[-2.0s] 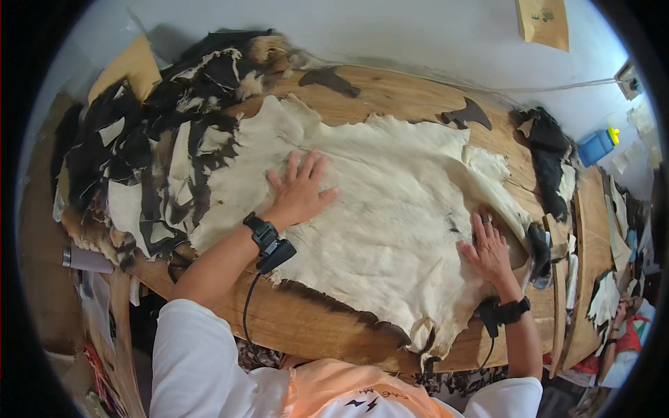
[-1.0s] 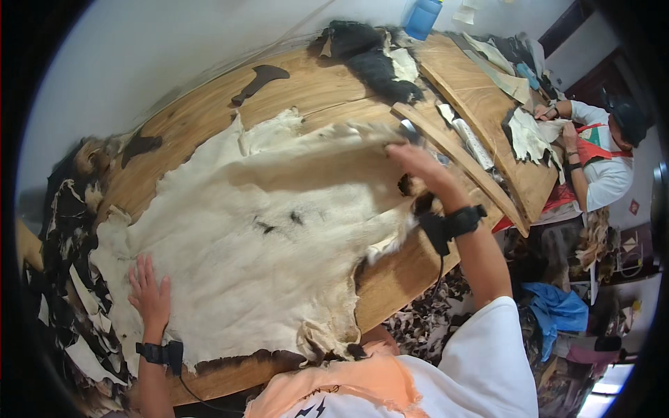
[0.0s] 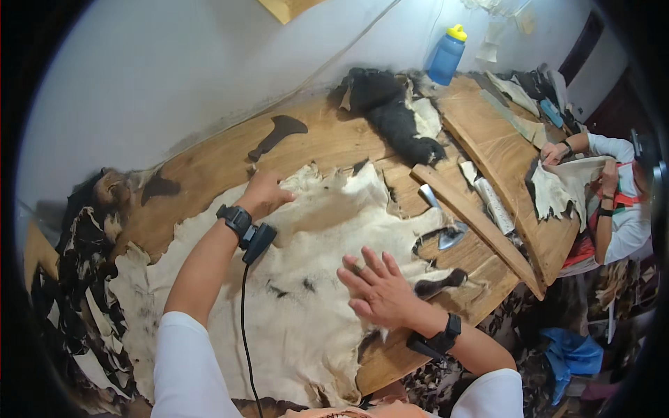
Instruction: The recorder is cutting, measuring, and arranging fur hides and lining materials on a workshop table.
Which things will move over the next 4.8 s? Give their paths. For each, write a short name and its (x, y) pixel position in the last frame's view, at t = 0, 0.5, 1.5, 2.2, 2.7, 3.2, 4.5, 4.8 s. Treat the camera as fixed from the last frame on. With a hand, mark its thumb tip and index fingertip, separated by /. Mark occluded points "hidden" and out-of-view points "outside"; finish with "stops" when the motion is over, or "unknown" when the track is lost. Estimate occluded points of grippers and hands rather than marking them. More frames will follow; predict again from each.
cream-colored fur hide: (267, 293) (264, 284) (270, 284) (268, 275) (263, 284) (255, 276) stops
left hand: (292, 196)/(279, 186) (269, 156)/(260, 151) (359, 163)/(350, 166) (301, 125)/(294, 125) (253, 161)/(244, 161) (229, 157)/(225, 158) (166, 306)/(154, 282) (164, 302)/(151, 280)

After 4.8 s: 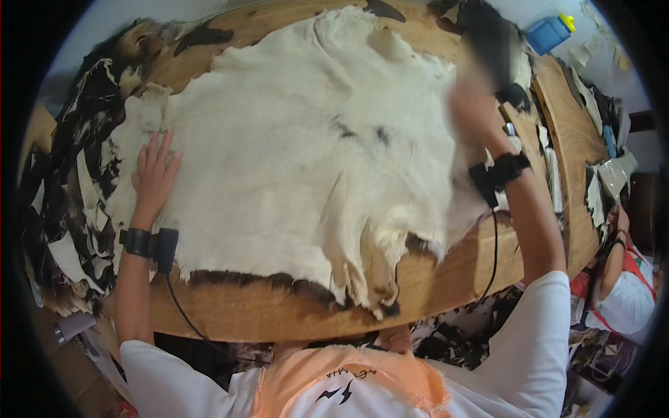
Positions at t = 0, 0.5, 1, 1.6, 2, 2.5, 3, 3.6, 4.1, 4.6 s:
cream-colored fur hide: (298, 146) (295, 156) (298, 150) (291, 148) (292, 143) (297, 142) (294, 149) (282, 127) stops
left hand: (175, 167)/(166, 139) (309, 282)/(323, 263) (288, 284)/(297, 282) (386, 285)/(387, 269) (365, 289)/(372, 282) (421, 256)/(433, 238) (406, 245)/(410, 240) (300, 257)/(292, 257) (135, 277)/(135, 277) (154, 319)/(154, 318)
right hand: (451, 95)/(459, 76) (372, 124)/(373, 93) (378, 125)/(379, 93) (360, 123)/(366, 89) (359, 124)/(365, 90) (378, 125)/(370, 96) (408, 128)/(404, 98) (419, 127)/(412, 99) (433, 127)/(426, 97) (438, 122)/(430, 95)

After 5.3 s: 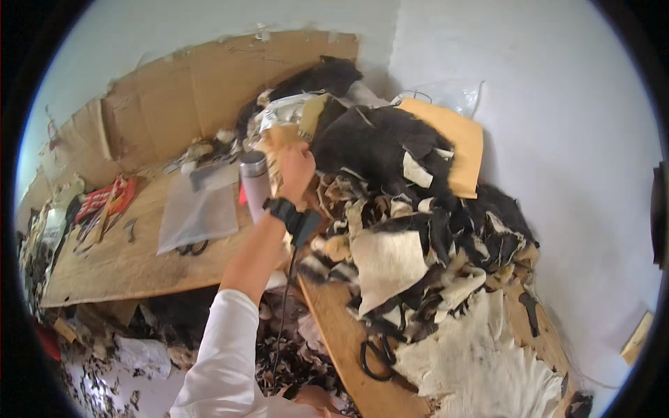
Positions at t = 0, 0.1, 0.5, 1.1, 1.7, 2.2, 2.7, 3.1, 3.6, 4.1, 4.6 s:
white and tan pattern template: (298, 110) (298, 110) (314, 102) (421, 71) (540, 404) outside stops
left hand: (306, 151)/(306, 148) (322, 131)/(318, 131) (325, 113)/(322, 115) (426, 42)/(423, 31) outside outside (433, 321)/(436, 303) (414, 306)/(432, 295) (441, 338)/(460, 326) outside/(492, 406) outside/(495, 410)

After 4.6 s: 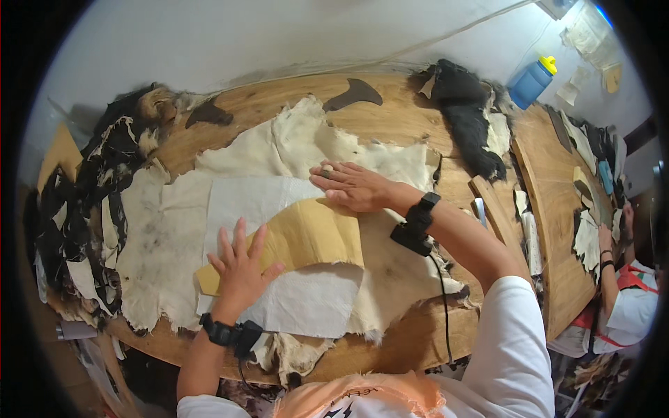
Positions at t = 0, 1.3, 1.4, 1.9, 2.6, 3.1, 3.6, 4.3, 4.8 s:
white and tan pattern template: (287, 249) (290, 255) (288, 258) (291, 253) (349, 242) (352, 238) (332, 239) (335, 227) (349, 227)
left hand: (276, 269)/(259, 229) (221, 243)/(221, 227) (198, 246)/(202, 235) (206, 259)/(209, 232) (230, 255)/(228, 230) (239, 252)/(236, 228) (250, 251)/(246, 232) (263, 217)/(260, 200) (328, 239)/(326, 204)
right hand: (325, 195)/(312, 175) (363, 246)/(351, 220) (358, 251)/(343, 221) (400, 205)/(405, 188) (492, 180)/(498, 178) (482, 183)/(489, 168) (376, 233)/(373, 193) (378, 232)/(389, 191) (378, 233)/(388, 192)

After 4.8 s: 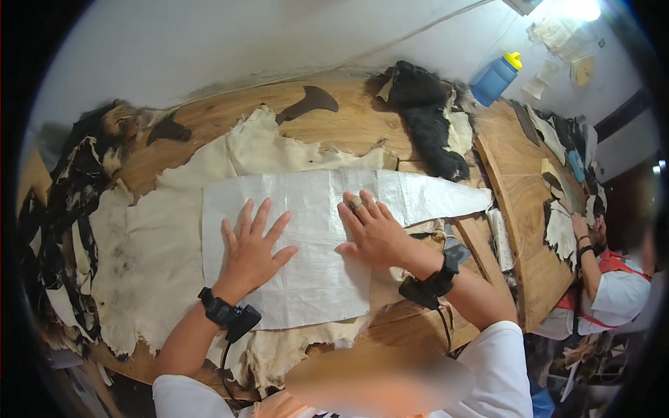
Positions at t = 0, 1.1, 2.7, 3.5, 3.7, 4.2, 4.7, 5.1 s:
white and tan pattern template: (308, 240) (314, 232) (319, 237) (315, 232) (315, 234) (296, 231) (301, 228) (281, 237)
left hand: (290, 252)/(286, 217) (292, 239)/(289, 207) (249, 209)/(245, 172) (277, 233)/(278, 209) (249, 219)/(248, 211) (217, 280)/(214, 288) (228, 284)/(223, 291) (208, 292)/(206, 298)
right hand: (340, 242)/(349, 200) (404, 160)/(408, 159) (425, 174)/(422, 167) (423, 172)/(420, 166) (429, 171)/(425, 152) (367, 250)/(343, 207) (361, 253)/(342, 207) unknown

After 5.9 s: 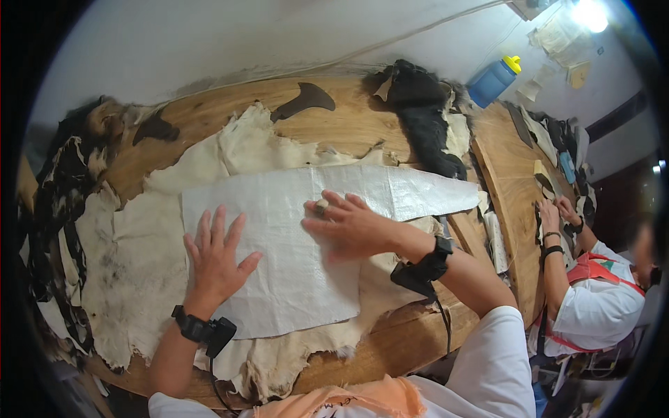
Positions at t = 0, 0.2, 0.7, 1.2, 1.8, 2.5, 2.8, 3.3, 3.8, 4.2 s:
white and tan pattern template: (293, 249) (293, 232) stops
dark fan-shaped metal blade: (155, 129) (155, 129) (155, 129) (156, 126) (244, 197) (232, 244) stops
left hand: (252, 257)/(238, 217) (250, 257)/(235, 217) (264, 261)/(244, 221) (272, 258)/(252, 221) (204, 236)/(190, 201) (262, 233)/(259, 208) (361, 228)/(354, 191) (363, 227)/(360, 192) stops
right hand: (332, 252)/(311, 218) (365, 160)/(363, 157) (295, 102)/(291, 90) (175, 136)/(187, 125) (323, 211)/(321, 199) (346, 226)/(342, 220) (364, 167)/(362, 163) (348, 158)/(362, 153) (345, 162)/(344, 154) (341, 141)/(346, 146)

